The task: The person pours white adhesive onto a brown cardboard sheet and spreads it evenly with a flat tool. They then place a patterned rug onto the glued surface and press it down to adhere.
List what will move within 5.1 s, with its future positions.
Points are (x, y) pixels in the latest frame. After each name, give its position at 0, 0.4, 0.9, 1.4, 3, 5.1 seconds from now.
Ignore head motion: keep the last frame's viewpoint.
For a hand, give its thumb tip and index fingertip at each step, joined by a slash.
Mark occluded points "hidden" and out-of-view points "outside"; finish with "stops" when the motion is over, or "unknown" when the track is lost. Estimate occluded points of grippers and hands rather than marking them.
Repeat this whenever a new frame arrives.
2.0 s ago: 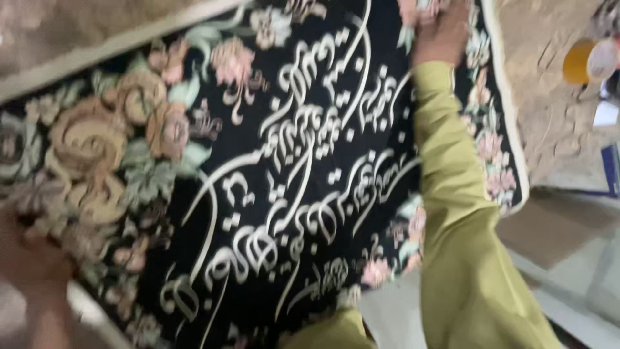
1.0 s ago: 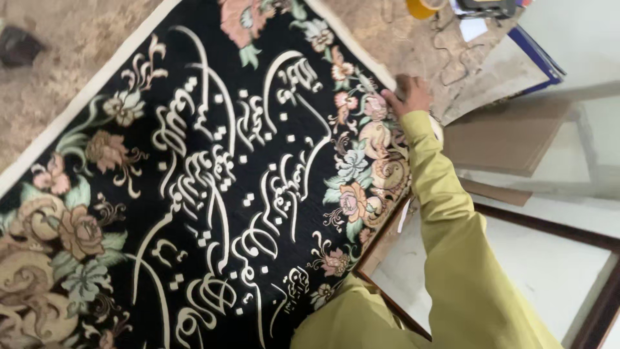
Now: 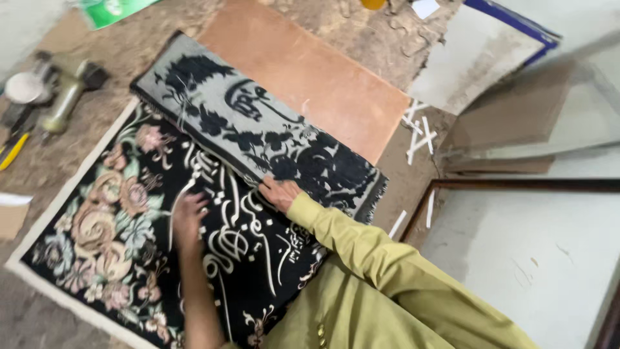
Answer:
black floral calligraphy rug: (208, 199) (201, 216) (202, 229) (202, 219) stops
tan cardboard spreader: (12, 215) (12, 215) (12, 215) (12, 215) (103, 130) (289, 145)
green and white glue pouch: (114, 10) (114, 10) (114, 10) (114, 10) hidden (166, 52)
left hand: (187, 191)/(188, 185) (196, 196)/(194, 197) (180, 218)/(170, 219) outside (129, 160)/(114, 139) (307, 160)/(289, 153)
right hand: (271, 191)/(265, 187) (251, 241)/(238, 230) (264, 270)/(247, 249) (237, 275)/(222, 257) (230, 312)/(214, 309) (173, 7)/(167, 12)

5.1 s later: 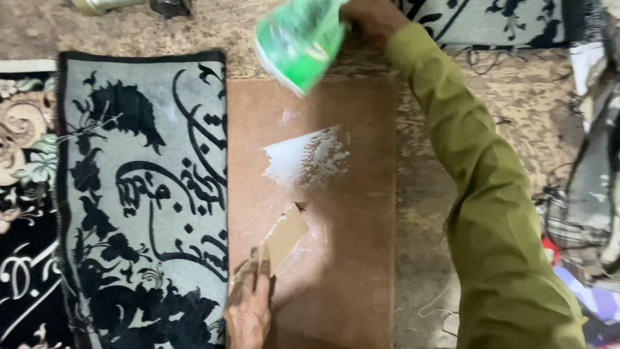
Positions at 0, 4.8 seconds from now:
tan cardboard spreader: (276, 244) (320, 274)
left hand: (267, 280)/(263, 257) (334, 283)/(332, 250)

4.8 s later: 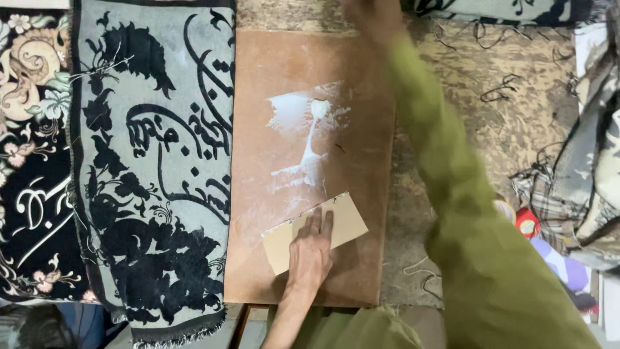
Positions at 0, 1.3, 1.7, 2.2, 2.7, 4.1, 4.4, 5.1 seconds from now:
tan cardboard spreader: (315, 231) (318, 64) (325, 83) (314, 64) (350, 67) (344, 110) (351, 170) (344, 187)
left hand: (327, 242)/(327, 211) (295, 75)/(303, 65) (322, 83)/(329, 76) (316, 65)/(319, 54) (349, 64)/(358, 53) (325, 125)/(331, 111) (345, 179)/(352, 162) (332, 198)/(348, 194)

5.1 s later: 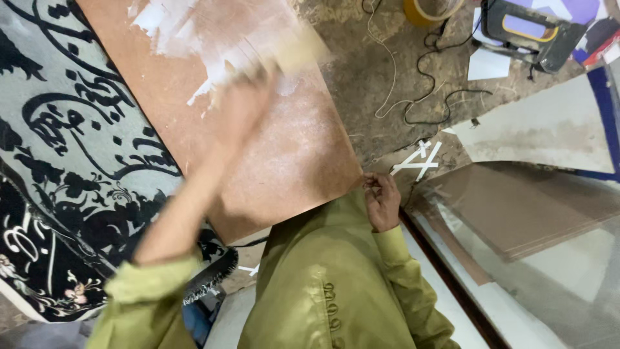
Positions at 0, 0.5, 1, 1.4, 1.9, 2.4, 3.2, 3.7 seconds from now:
tan cardboard spreader: (271, 66) (301, 158) (327, 174) (327, 204) (339, 208) (285, 176) (311, 206) (252, 153)
left hand: (269, 86)/(278, 70) (286, 164)/(299, 138) (308, 189)/(321, 173) (304, 205)/(323, 184) (308, 214)/(324, 197) (278, 208)/(285, 193) (289, 226)/(297, 206) (256, 192)/(256, 175)
right hand: (370, 186)/(368, 173) (381, 179)/(377, 167) (399, 165)/(387, 162) (401, 165)/(379, 165) (400, 159)/(377, 158) (389, 166)/(372, 161) (396, 163)/(379, 161) (405, 161)/(384, 161)

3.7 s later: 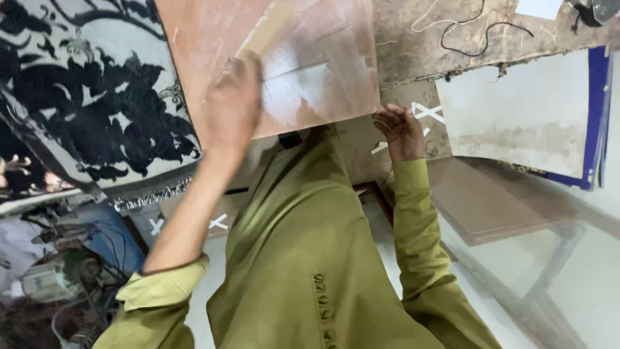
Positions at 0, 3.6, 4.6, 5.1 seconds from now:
tan cardboard spreader: (257, 44) hidden hidden (281, 80)
left hand: (251, 95)/(256, 73) outside outside (271, 124)/(297, 100)
right hand: (412, 111)/(390, 107) (405, 125)/(389, 123) (412, 128)/(389, 120) (416, 122)/(387, 113)

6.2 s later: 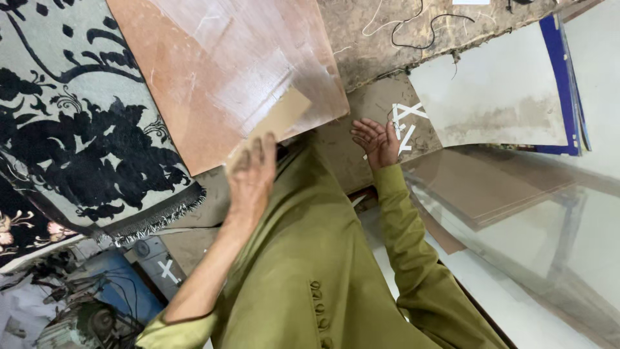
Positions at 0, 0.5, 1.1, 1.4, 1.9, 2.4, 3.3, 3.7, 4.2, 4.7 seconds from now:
black floral calligraphy rug: (77, 131) (77, 131) (77, 131) (77, 131) (77, 131) (77, 131) (40, 73) (40, 80) (79, 41) (111, 50)
tan cardboard spreader: (269, 128) (316, 151) (279, 105) (308, 89) outside hidden hidden hidden hidden hidden
left hand: (270, 170)/(282, 147) (298, 166)/(305, 147) (280, 149)/(285, 119) (292, 120)/(304, 97) (203, 31)/outside unknown
right hand: (392, 116)/(360, 115) (386, 102)/(354, 103) (383, 96)/(349, 99) (386, 99)/(351, 98) (363, 121)/(364, 127) (377, 131)/(370, 133) (129, 229)/(69, 211) (125, 200)/(69, 175) (264, 147)/(266, 121) (358, 118)/(375, 112)

